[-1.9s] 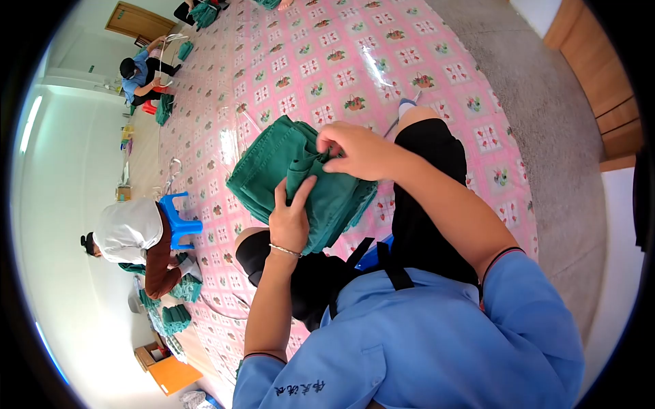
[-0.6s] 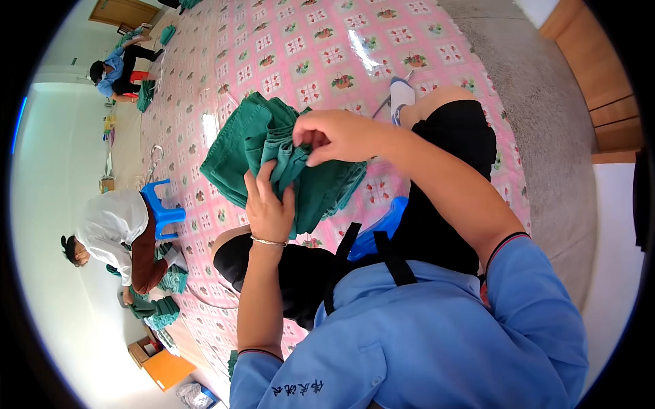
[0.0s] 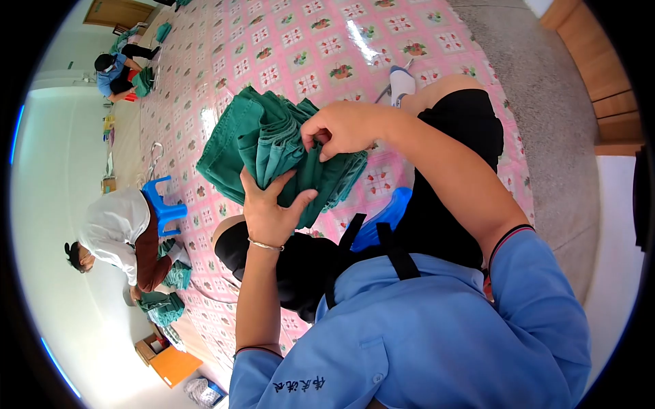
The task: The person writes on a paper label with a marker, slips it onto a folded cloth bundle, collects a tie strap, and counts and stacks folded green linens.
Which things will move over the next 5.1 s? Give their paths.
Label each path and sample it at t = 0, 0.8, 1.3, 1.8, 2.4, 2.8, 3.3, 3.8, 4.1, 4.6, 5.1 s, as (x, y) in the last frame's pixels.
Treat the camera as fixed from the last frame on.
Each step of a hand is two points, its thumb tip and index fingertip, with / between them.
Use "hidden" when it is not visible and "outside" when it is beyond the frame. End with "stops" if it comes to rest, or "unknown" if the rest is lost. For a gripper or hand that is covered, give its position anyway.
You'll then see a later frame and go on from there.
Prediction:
stack of folded green linens: (278, 157) (278, 163) (281, 157) (294, 138) (308, 137) (303, 139) stops
left hand: (304, 189)/(291, 172) (286, 187)/(265, 169) (284, 184)/(263, 172) (284, 184)/(239, 152) (312, 125)/(315, 127) (313, 127)/(307, 132) (318, 128)/(321, 129) (322, 135)/(310, 140) (318, 139)/(309, 143) (312, 142)/(308, 143) (311, 141)/(318, 142)
right hand: (324, 160)/(313, 148) (313, 159)/(305, 151) (329, 140)/(336, 125) (322, 175)/(325, 149) (314, 197)/(316, 152) (322, 206)/(319, 170) (314, 207)/(320, 173) (323, 196)/(332, 170) (322, 199)/(326, 170) (323, 181)/(331, 162) (319, 186)/(320, 158)

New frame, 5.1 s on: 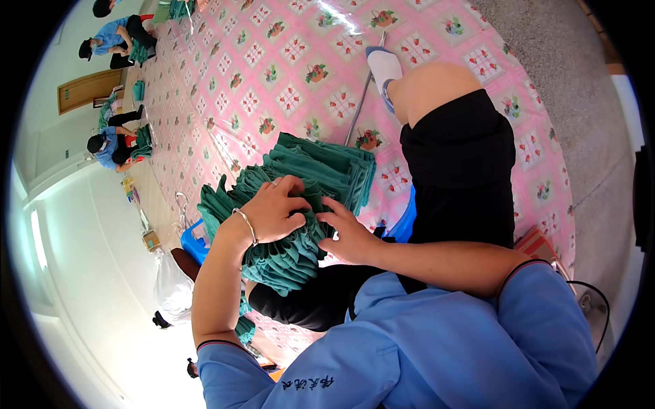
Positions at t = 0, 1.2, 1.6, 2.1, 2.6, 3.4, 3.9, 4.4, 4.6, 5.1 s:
left hand: (297, 218)/(307, 208) (295, 214)/(289, 211) (302, 203)/(311, 187) (299, 212)/(307, 209) (302, 216)/(310, 211) (305, 217)/(314, 205) (307, 216)/(317, 200) (307, 213)/(319, 196) (308, 200)/(321, 186) (309, 202)/(313, 196)
right hand: (324, 244)/(317, 212) (323, 242)/(311, 206) (327, 236)/(323, 203) (326, 246)/(317, 214) (320, 252)/(316, 218) (334, 230)/(333, 207) (336, 222)/(336, 205) (341, 217)/(332, 198) (338, 221)/(328, 202) (342, 214)/(340, 193)

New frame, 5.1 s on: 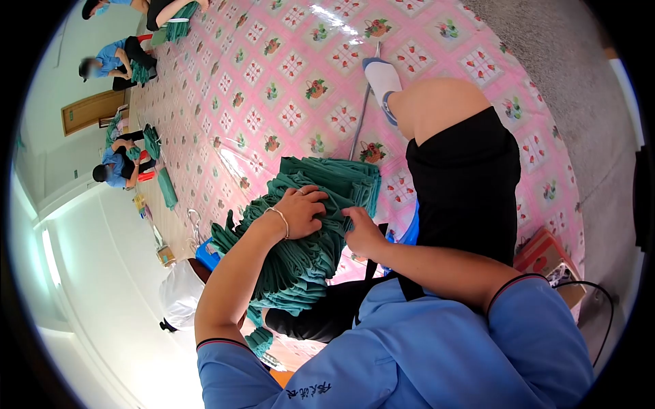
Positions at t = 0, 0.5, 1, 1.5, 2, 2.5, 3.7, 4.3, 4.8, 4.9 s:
left hand: (315, 224)/(319, 216) (315, 223)/(324, 208) (317, 222)/(325, 211) (322, 217)/(331, 203) (326, 214)/(328, 204) (318, 220)/(320, 204) (316, 207)/(319, 201) (320, 199)/(323, 198) stops
right hand: (348, 232)/(345, 211) (348, 233)/(347, 211) (348, 228)/(348, 207) (345, 233)/(338, 209) (345, 212)/(349, 190) (339, 217)/(334, 199) (345, 222)/(337, 204) (351, 219)/(353, 192) (351, 220)/(353, 196) (350, 220)/(352, 198)

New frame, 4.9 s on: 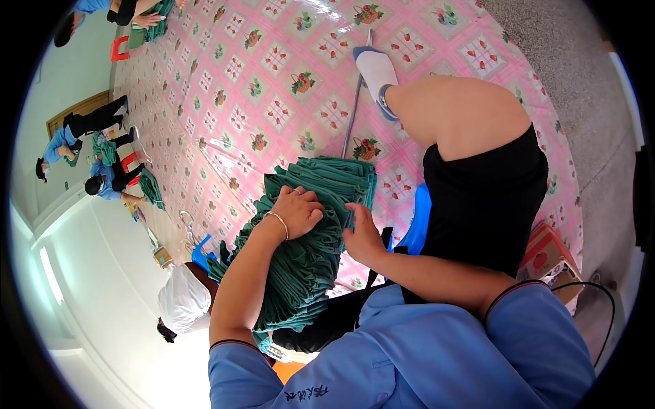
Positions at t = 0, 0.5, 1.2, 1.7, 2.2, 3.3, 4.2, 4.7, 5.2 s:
left hand: (315, 213)/(316, 213) (318, 211)/(316, 213) (319, 214)/(322, 208) (323, 212)/(331, 203) (326, 211)/(332, 205) (334, 200)/(336, 196) (336, 208)/(341, 197) stops

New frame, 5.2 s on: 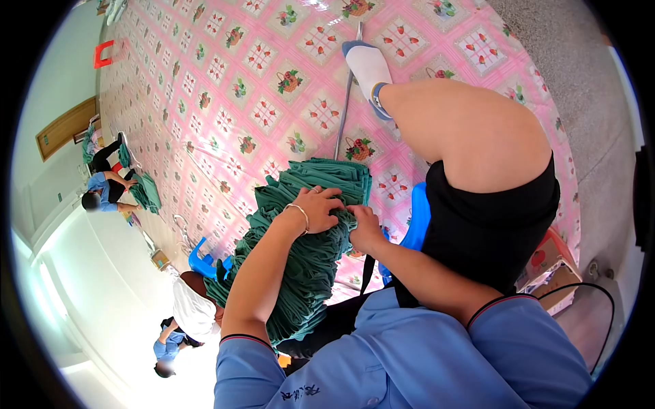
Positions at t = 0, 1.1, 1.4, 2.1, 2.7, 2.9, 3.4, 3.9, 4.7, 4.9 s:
stack of folded green linens: (295, 240) (293, 238) (293, 237) (294, 238) (298, 234) (299, 232) (299, 226) stops
left hand: (331, 221)/(340, 208) (338, 208)/(344, 199) (339, 206)/(342, 202) (344, 200)/(343, 199) (339, 209)/(338, 204) (336, 209)/(336, 203) (330, 213)/(336, 203) (328, 218)/(336, 202) (326, 222)/(332, 206) (327, 212)/(332, 199)
right hand: (353, 232)/(348, 208) (357, 227)/(358, 203) (354, 228)/(353, 209) (351, 222)/(350, 201) (354, 213)/(359, 206) (353, 209)/(357, 204) (354, 204)/(352, 197) (344, 201)/(347, 198) stops

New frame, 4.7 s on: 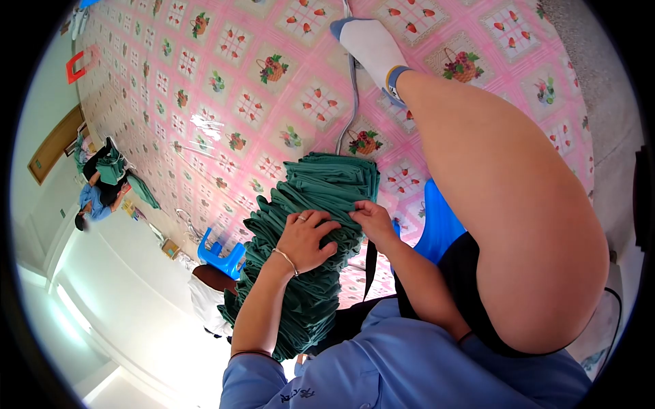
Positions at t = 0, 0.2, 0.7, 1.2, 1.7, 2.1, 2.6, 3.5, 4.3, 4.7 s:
left hand: (332, 246)/(337, 225) (332, 234)/(337, 217) (335, 218)/(333, 208) (335, 219)/(333, 209) (337, 217)/(335, 206) (338, 218)/(338, 204) (339, 219)/(337, 205) (339, 212)/(338, 203) (346, 206)/(343, 198) (347, 206)/(343, 197)
right hand: (351, 212)/(350, 207) (351, 214)/(350, 209) (360, 208)/(368, 206) (359, 208)/(365, 204) (360, 213)/(358, 212) (360, 213)/(368, 205) (361, 214)/(365, 210) (359, 207)/(357, 200) (364, 209)/(367, 194) (364, 206)/(365, 196)

